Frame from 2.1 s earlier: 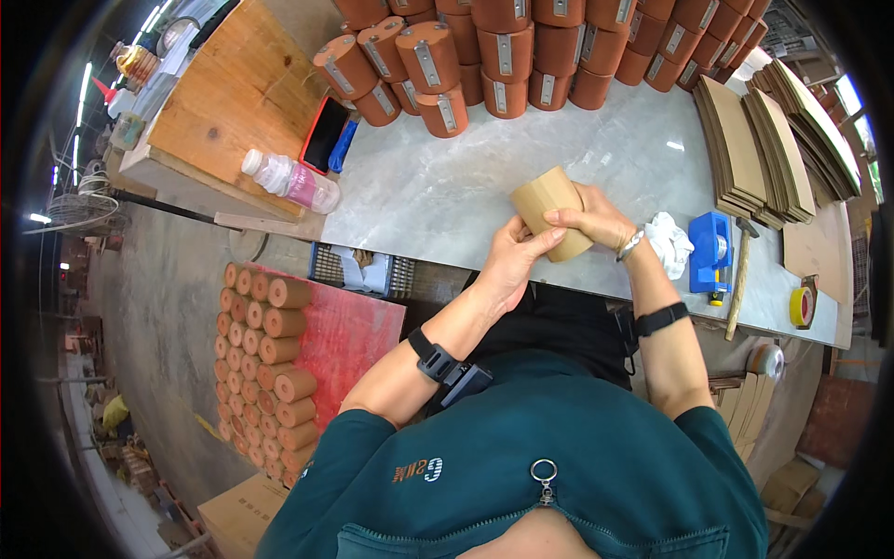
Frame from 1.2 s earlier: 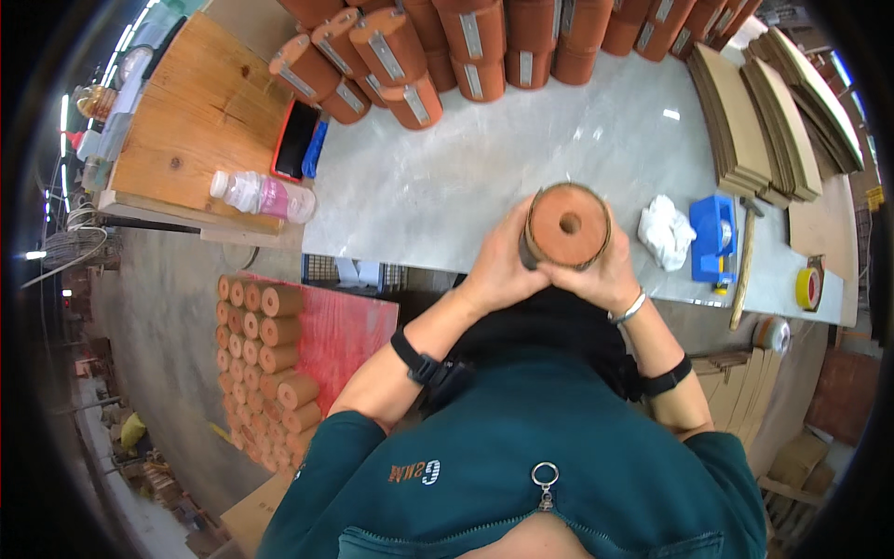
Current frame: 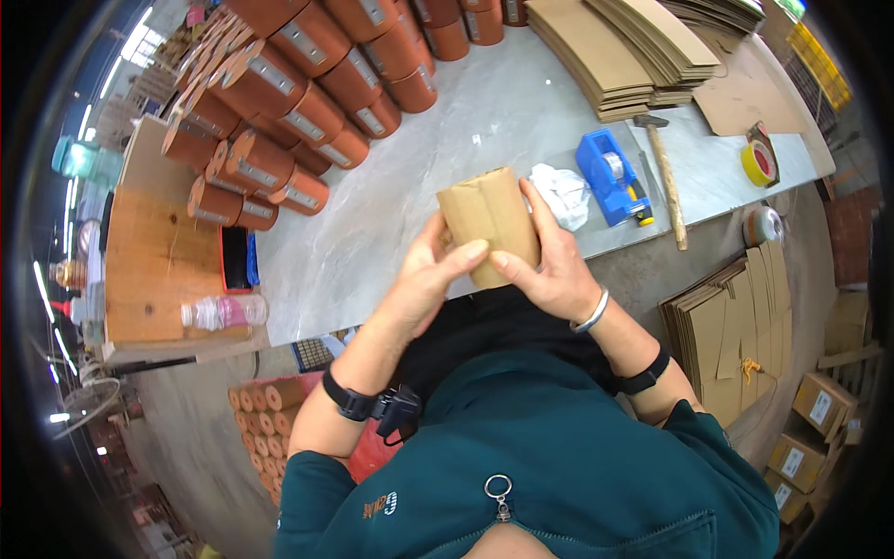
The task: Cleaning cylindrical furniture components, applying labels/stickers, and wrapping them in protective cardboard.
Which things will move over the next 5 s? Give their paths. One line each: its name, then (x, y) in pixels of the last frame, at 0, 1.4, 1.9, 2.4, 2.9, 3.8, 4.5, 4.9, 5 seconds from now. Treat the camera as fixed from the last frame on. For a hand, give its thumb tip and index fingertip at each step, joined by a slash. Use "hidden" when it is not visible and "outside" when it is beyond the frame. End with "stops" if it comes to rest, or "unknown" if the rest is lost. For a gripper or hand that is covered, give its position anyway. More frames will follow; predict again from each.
cardboard-wrapped cylinder: (489, 226) (625, 138) (618, 152) (588, 172) (571, 187) (556, 194) (539, 214) (528, 235) (526, 236)
left hand: (481, 245)/(473, 201) (606, 149)/(604, 140) (609, 167)/(601, 141) (593, 197)/(575, 151) (585, 209)/(565, 159) (577, 213)/(556, 165) (549, 197)/(551, 177) (530, 231)/(537, 192) (527, 235)/(535, 193)
right hand: (497, 259)/(530, 181) (636, 228)/(636, 245) (647, 213)/(653, 227) (599, 186)/(611, 197) (594, 197)/(609, 209) (580, 198)/(600, 209) (561, 209)/(589, 224) (554, 234)/(598, 238) (554, 236)/(599, 236)

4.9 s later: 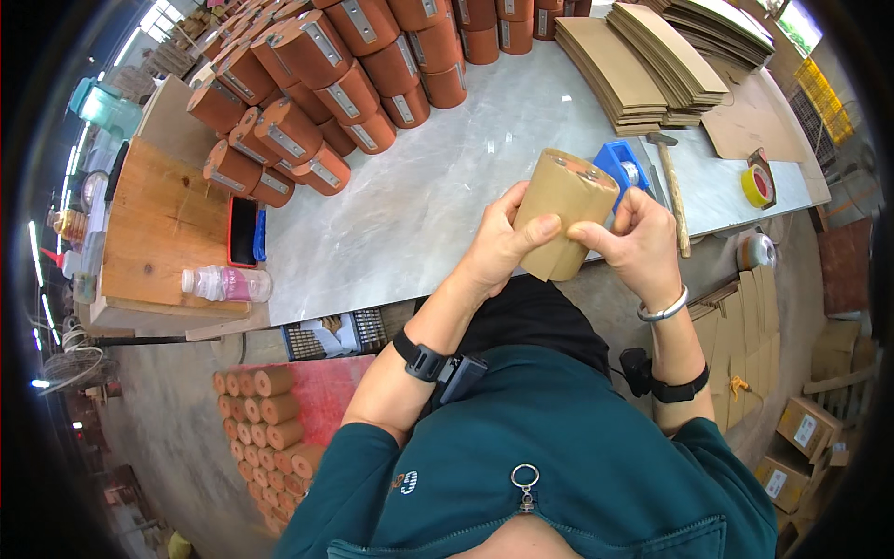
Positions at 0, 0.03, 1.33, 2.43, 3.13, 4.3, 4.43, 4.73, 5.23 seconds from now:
cardboard-wrapped cylinder: (564, 214) (562, 215) (326, 418) (304, 435) stops
brown cylinder with metal strips: (288, 131) (288, 131) (288, 131) (288, 131) (287, 130) (449, 234) (448, 244) (437, 240) (437, 237)
white cloth: hidden hidden hidden hidden (563, 210) (411, 289) (409, 221) (458, 263) (467, 264)
left hand: (559, 216)/(559, 188) (556, 220)/(557, 188) (314, 425)/(328, 402) (294, 398)/(306, 384) (315, 115)/(266, 139) (480, 264)/(432, 215) (482, 260)/(434, 210) (471, 260)/(408, 215) (465, 262)/(423, 231)
right hand: (575, 226)/(613, 233) (574, 228)/(614, 232) (458, 268)/(446, 253) (548, 175)/(549, 151) (570, 237)/(569, 212) (459, 282)/(432, 267) (443, 220)/(424, 202) (479, 251)/(436, 210) (486, 260)/(445, 203)

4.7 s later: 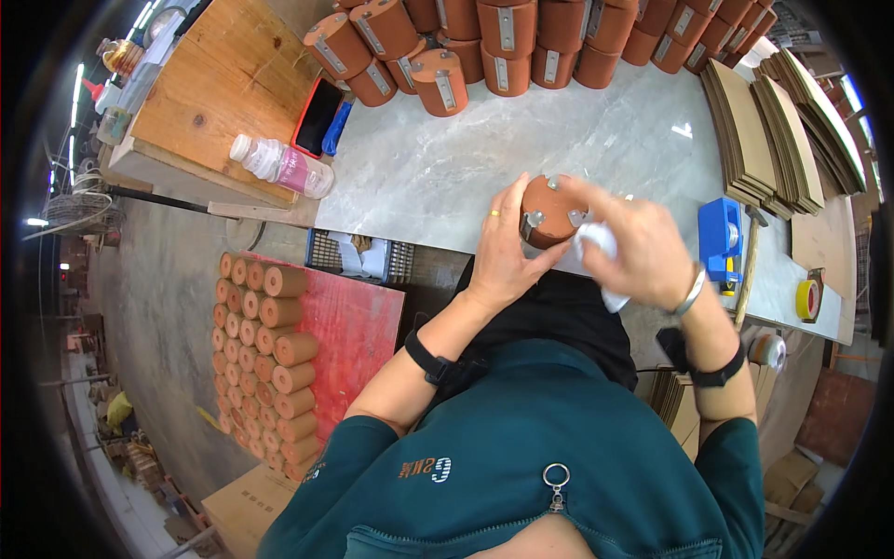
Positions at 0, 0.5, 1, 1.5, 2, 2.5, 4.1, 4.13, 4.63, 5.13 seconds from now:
brown cylinder with metal strips: (550, 212) (553, 210) (551, 206) (552, 207) (551, 207) (552, 207) (553, 200) (554, 200) (555, 202) (555, 194)
white cloth: (599, 254) (587, 255) (569, 287) (580, 281) (589, 286) (570, 295) (598, 270) stops
left hand: (564, 245)/(527, 174) (558, 245)/(538, 197) (555, 245)/(534, 203) (559, 241)/(527, 177) (561, 239)/(529, 177) (562, 240)/(529, 177) (549, 241)/(582, 220) (548, 240)/(583, 219) (547, 238)/(583, 219) (532, 229)/(569, 216)
right hand: (592, 244)/(571, 184) (582, 253)/(571, 180) (564, 284)/(576, 207) (579, 283)/(568, 216) (582, 276)/(576, 207) (563, 289)/(585, 210) (590, 263)/(585, 188) stops

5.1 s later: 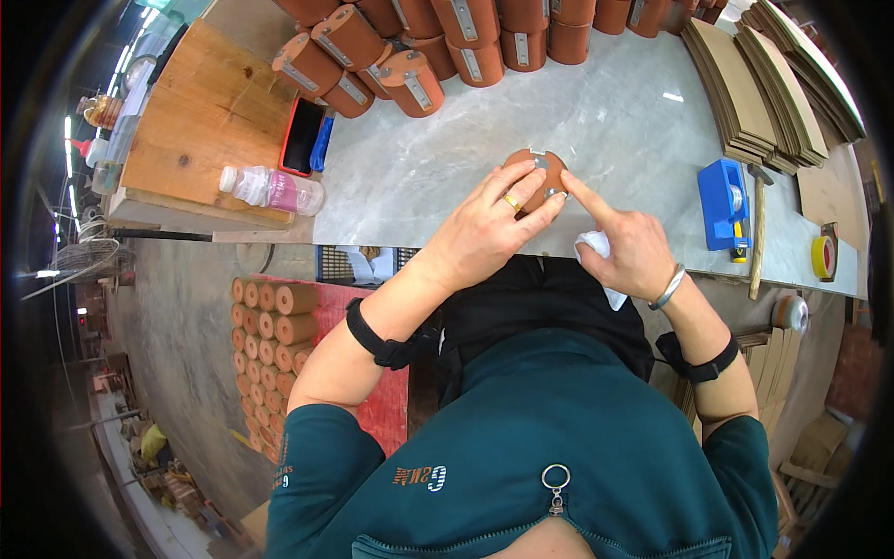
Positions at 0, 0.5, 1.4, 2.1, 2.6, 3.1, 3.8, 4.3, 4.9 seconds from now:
brown cylinder with metal strips: (535, 180) (548, 190) (544, 169) (475, 168) (477, 175) (455, 175) (485, 165) (470, 179) (356, 153)
white cloth: (596, 253) (604, 266) (600, 244) (466, 241) (606, 204) (644, 179) (656, 183) stops
left hand: (520, 220)/(555, 201) (538, 223)/(554, 194) (580, 188)/(539, 130) (414, 160)/(482, 141) (416, 162)/(480, 143) (398, 170)/(456, 145) (419, 166)/(493, 138) (395, 200)/(458, 154) (317, 208)/(357, 133)
right hand: (590, 246)/(567, 173) (594, 247)/(580, 172) (597, 215)/(589, 153) (471, 250)/(466, 233) (601, 189)/(604, 177) (645, 172)/(649, 155) (495, 229)/(533, 111) (469, 225)/(480, 114) (606, 204)/(611, 174)

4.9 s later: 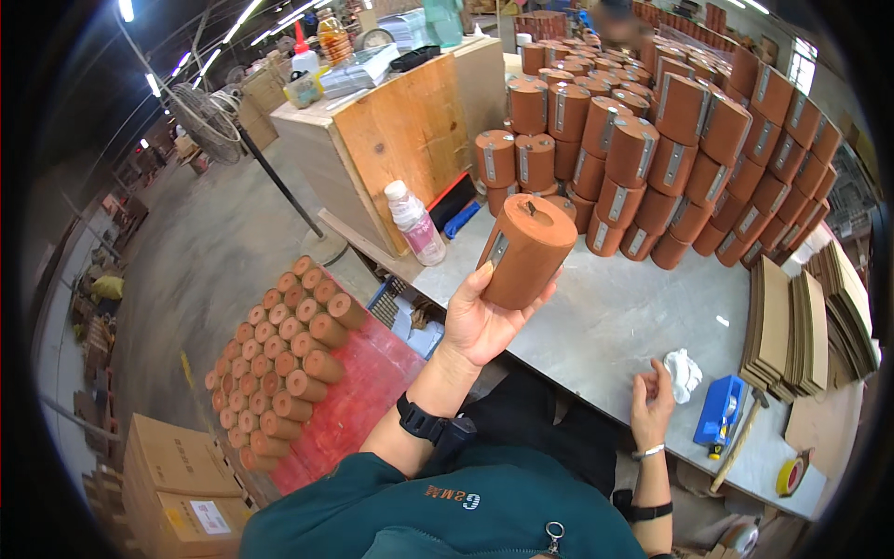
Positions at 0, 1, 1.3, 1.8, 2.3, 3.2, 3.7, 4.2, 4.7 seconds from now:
brown cylinder with metal strips: (525, 252) (493, 223) (488, 164) (464, 187) (475, 187) (495, 197) (503, 200) stops
left hand: (487, 266)/(526, 238) (466, 254)/(469, 207) (491, 200)/(450, 159) (490, 230)/(413, 184) (503, 226)/(430, 182) unknown
right hand: (637, 378)/(651, 358) (635, 389)/(639, 381) stops

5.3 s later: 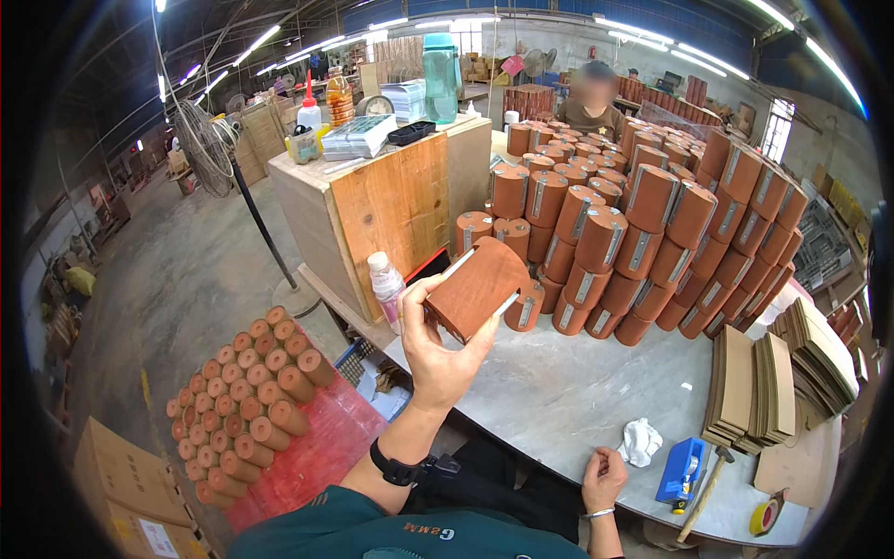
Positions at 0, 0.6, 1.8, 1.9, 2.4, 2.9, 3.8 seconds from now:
brown cylinder with metal strips: (476, 289) (483, 299) (503, 345) (511, 351) (551, 377) (538, 144) (550, 119)
left hand: (494, 320)/(443, 280) (429, 302)/(470, 284) (457, 334)/(501, 314) (465, 338)/(513, 327) (519, 369)/(550, 362) (540, 138)/(539, 146) (559, 115)/(538, 123)
right hand: (597, 455)/(598, 451) (602, 394)/(597, 370) (520, 359)/(534, 302) (523, 361)/(545, 311) (604, 371)/(597, 349) (585, 453)/(588, 446) (559, 490)/(561, 486)

